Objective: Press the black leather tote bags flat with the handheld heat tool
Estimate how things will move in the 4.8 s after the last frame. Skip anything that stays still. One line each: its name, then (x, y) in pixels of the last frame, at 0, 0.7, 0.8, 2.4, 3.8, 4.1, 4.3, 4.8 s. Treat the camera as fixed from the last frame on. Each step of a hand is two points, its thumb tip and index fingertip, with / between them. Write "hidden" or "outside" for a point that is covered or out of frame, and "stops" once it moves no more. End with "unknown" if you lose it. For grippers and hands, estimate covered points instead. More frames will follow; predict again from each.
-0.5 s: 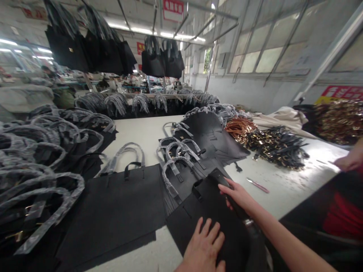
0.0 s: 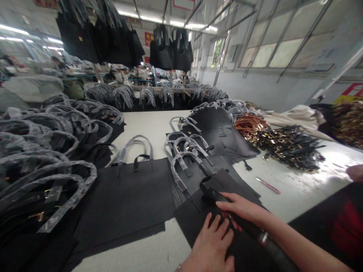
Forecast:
black handheld heat tool with hose: (228, 207) (226, 208) (229, 227) hidden hidden (277, 234) (269, 215) (251, 186)
black leather tote panel with wrapped handle: (221, 227) (221, 227) (221, 227) (217, 227) (122, 187) stops
left hand: (239, 263)/(237, 231) (240, 264)/(235, 233) (240, 264)/(236, 243) (182, 195)/(174, 190) (202, 173)/(195, 162) (207, 193)/(202, 178) (210, 203)/(205, 186) (212, 208)/(214, 191)
right hand: (216, 203)/(214, 201) (212, 206)/(210, 191) (216, 223)/(210, 212) unknown

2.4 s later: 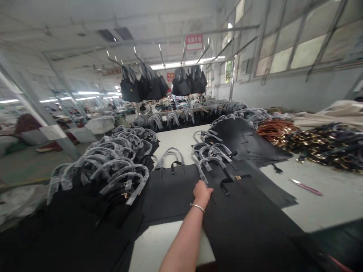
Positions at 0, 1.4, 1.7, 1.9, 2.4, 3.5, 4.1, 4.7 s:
black handheld heat tool with hose: hidden hidden (313, 224) (299, 204) (277, 181) (289, 185) (277, 179) (262, 187)
black leather tote panel with wrapped handle: (250, 224) (169, 185) stops
left hand: (212, 190)/(205, 186) (227, 174)/(220, 165) (234, 190)/(228, 177) (239, 198)/(232, 184) (241, 202)/(241, 188) (238, 201)/(239, 199) (244, 201)/(245, 199) (254, 217)/(253, 208)

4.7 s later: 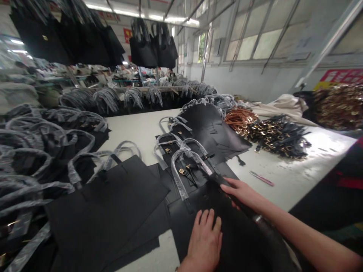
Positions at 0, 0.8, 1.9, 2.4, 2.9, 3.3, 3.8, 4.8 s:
black handheld heat tool with hose: (233, 195) (235, 206) (200, 207) (206, 218) (192, 222) (186, 217) (191, 222) (206, 229)
left hand: (222, 234)/(222, 220) (197, 223)/(192, 207) (190, 220)/(179, 187) (207, 241)/(202, 219) (210, 243)/(206, 231) (208, 243)/(205, 230) (208, 243)/(207, 232) (173, 203)/(172, 207)
right hand: (222, 186)/(220, 184) (223, 198)/(221, 188) (186, 199)/(188, 201) (191, 214)/(193, 202) (177, 220)/(180, 210) (172, 211)/(173, 200) (175, 222)/(177, 210) (195, 227)/(193, 209)

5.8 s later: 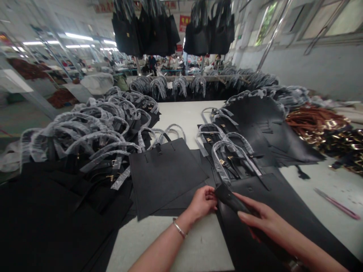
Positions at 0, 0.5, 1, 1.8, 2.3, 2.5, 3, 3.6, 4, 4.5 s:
black handheld heat tool with hose: (247, 215) (246, 214) (247, 211) (250, 199) (252, 210) (251, 209) (253, 209) (289, 235) (293, 242) (306, 245)
left hand: (218, 205)/(217, 196) (224, 205)/(223, 195) (224, 204)/(223, 191) (224, 209)/(226, 203) (233, 164)/(237, 161) (232, 163)/(234, 161) (232, 156)/(229, 156) (239, 188)/(233, 188) (242, 194)/(235, 195) (236, 197)/(236, 198)
right hand: (238, 211)/(232, 194) (238, 208)/(231, 194) (237, 204)/(232, 190) (242, 195)/(238, 180) (252, 220)/(255, 196) (253, 221)/(255, 196) (254, 221)/(257, 196) (285, 241)/(264, 206) (289, 242)/(268, 214) (294, 245)/(273, 211)

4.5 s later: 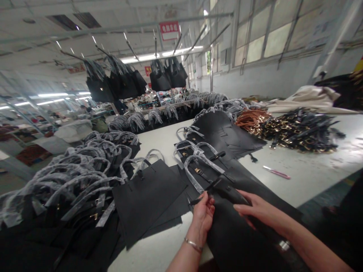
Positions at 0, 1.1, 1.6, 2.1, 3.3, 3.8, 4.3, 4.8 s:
black handheld heat tool with hose: (243, 205) (252, 215) (251, 214) (263, 206) (243, 182) (246, 174) outside outside
black leather tote panel with wrapped handle: (241, 217) (241, 217) (241, 217) (241, 217) (232, 201) (242, 184) (260, 153) (233, 222)
left hand: (206, 192)/(206, 193) (223, 200)/(215, 195) (228, 205)/(224, 196) (221, 203)/(214, 196) (225, 169)/(223, 173) unknown
right hand: (233, 206)/(226, 191) (245, 220)/(240, 199) (240, 216)/(234, 199) (256, 210)/(259, 202) (237, 180)/(234, 172) (244, 179)/(240, 169) outside (346, 233)/(348, 221)

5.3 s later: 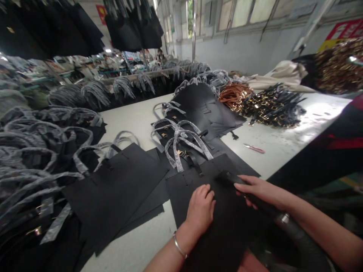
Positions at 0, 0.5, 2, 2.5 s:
black handheld heat tool with hose: (247, 192) (245, 188) (224, 182) (213, 182)
left hand: (215, 202)/(218, 194) (214, 201)/(216, 195) (213, 205)/(216, 205) (216, 207)/(215, 205)
right hand: (232, 184)/(232, 184) (232, 180)/(234, 184) (214, 181)/(211, 172) (206, 186)/(202, 174)

